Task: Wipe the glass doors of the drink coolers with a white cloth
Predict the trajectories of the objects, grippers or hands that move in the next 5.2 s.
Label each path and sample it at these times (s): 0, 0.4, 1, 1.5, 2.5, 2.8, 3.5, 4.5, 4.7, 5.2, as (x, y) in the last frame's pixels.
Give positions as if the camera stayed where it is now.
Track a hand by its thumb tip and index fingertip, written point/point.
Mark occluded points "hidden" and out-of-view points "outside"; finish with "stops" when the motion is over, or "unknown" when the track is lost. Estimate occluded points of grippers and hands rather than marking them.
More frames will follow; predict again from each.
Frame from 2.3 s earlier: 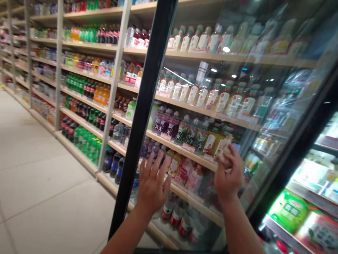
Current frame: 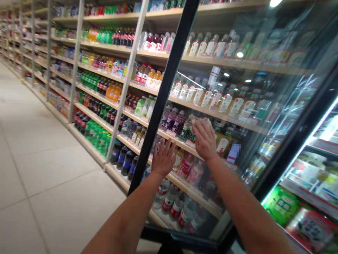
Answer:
white cloth: (203, 126) (210, 127) (211, 125) (220, 121) (222, 117) (243, 110) (210, 121) (211, 122) (211, 112) (215, 102)
left hand: (174, 154)/(174, 142) (174, 154)/(174, 142) (174, 153)/(175, 141) (173, 153)/(175, 142) (192, 112)/(193, 96) (192, 113)/(192, 97) (191, 115)/(190, 99) stops
right hand: (201, 133)/(197, 122) (208, 134)/(205, 123) (208, 134)/(205, 123) (210, 130)/(209, 119) (211, 131)/(209, 121) (227, 119)/(229, 107) (203, 129)/(202, 118) (204, 131)/(203, 120) (204, 120)/(203, 108) (206, 112)/(205, 98)

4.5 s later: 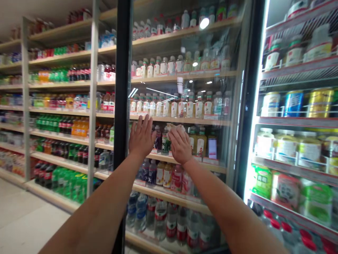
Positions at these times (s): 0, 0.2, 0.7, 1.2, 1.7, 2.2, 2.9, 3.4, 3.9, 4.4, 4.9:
white cloth: (176, 132) (172, 124) (172, 114) (185, 120) (181, 116) (175, 128) (171, 130) (170, 109) (182, 138) (186, 133) (173, 144)
right hand: (173, 142)/(168, 133) (168, 133)/(164, 122) (167, 125)/(163, 113) (180, 129)/(178, 117) (179, 123)/(175, 113) (172, 133)/(168, 126) (170, 137)/(165, 127) (168, 117)/(162, 106) (179, 145)/(172, 137) (182, 143)/(177, 134) (172, 151)/(164, 143)

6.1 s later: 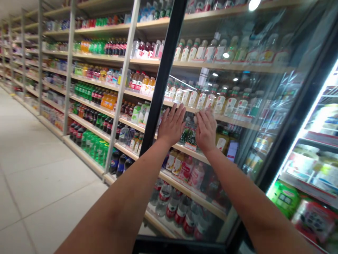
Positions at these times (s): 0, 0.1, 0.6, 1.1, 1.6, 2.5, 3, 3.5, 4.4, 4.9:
white cloth: (205, 116) (202, 113) (207, 98) (207, 112) (217, 130) (219, 147) (201, 148) (177, 144) (183, 137) (176, 143)
left hand: (184, 123)/(185, 108) (184, 123)/(185, 108) (184, 123)/(184, 109) (184, 123)/(184, 109) (184, 124)/(185, 109) (179, 144)/(181, 130) (179, 146)/(180, 132) (174, 158)/(182, 148) (184, 153)/(190, 143) (176, 159)/(183, 150)
right hand: (200, 124)/(197, 111) (200, 119)/(196, 106) (199, 108)/(195, 95) (205, 118)/(200, 106) (210, 138)/(208, 127) (212, 158)/(212, 148) (195, 156)/(194, 145) (192, 155)/(197, 142) (200, 163)/(205, 153) (200, 162)/(206, 153)

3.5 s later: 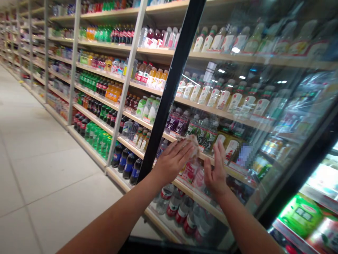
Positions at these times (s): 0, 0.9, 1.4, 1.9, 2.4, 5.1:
white cloth: (189, 145) (196, 137) (187, 143) (185, 155) (191, 153) (220, 124)
left hand: (185, 160)/(194, 150) (196, 155)/(204, 145) (186, 162)/(195, 152) (184, 169)/(193, 160) (187, 164)/(196, 156) (217, 143)/(228, 133)
right hand: (205, 159)/(214, 144) (211, 166)/(220, 156) (211, 166)/(220, 156) (211, 166)/(220, 157) (212, 167)/(220, 157) (222, 182)/(221, 170)

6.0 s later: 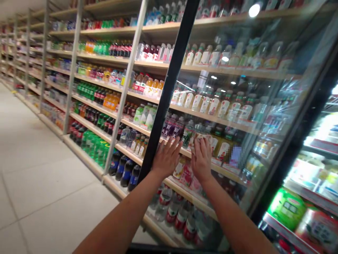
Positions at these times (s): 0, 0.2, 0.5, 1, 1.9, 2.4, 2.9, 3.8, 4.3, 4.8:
white cloth: (201, 143) (204, 132) (193, 125) (198, 102) (213, 119) (218, 112) (229, 112) (241, 145) (247, 160) (213, 146)
right hand: (194, 151)/(197, 139) (195, 144)/(198, 130) (187, 136)/(186, 122) (194, 115)/(192, 99) (207, 127)/(209, 113) (213, 121)/(217, 105) (222, 123)/(229, 110) (233, 151)/(241, 141) (237, 161)/(249, 152) (208, 156)/(205, 145)

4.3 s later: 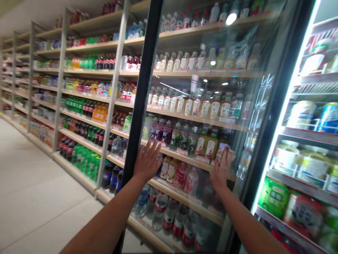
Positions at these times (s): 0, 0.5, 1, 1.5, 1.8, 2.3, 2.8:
white cloth: (225, 155) (191, 145) (185, 138) (173, 141) (187, 150) (212, 169) (225, 174)
right hand: (216, 157)/(226, 147) (188, 155)/(183, 145) (179, 150)/(175, 139) (173, 150)/(165, 139) (187, 158)/(181, 149) (209, 176)/(206, 168) (217, 179)/(223, 168)

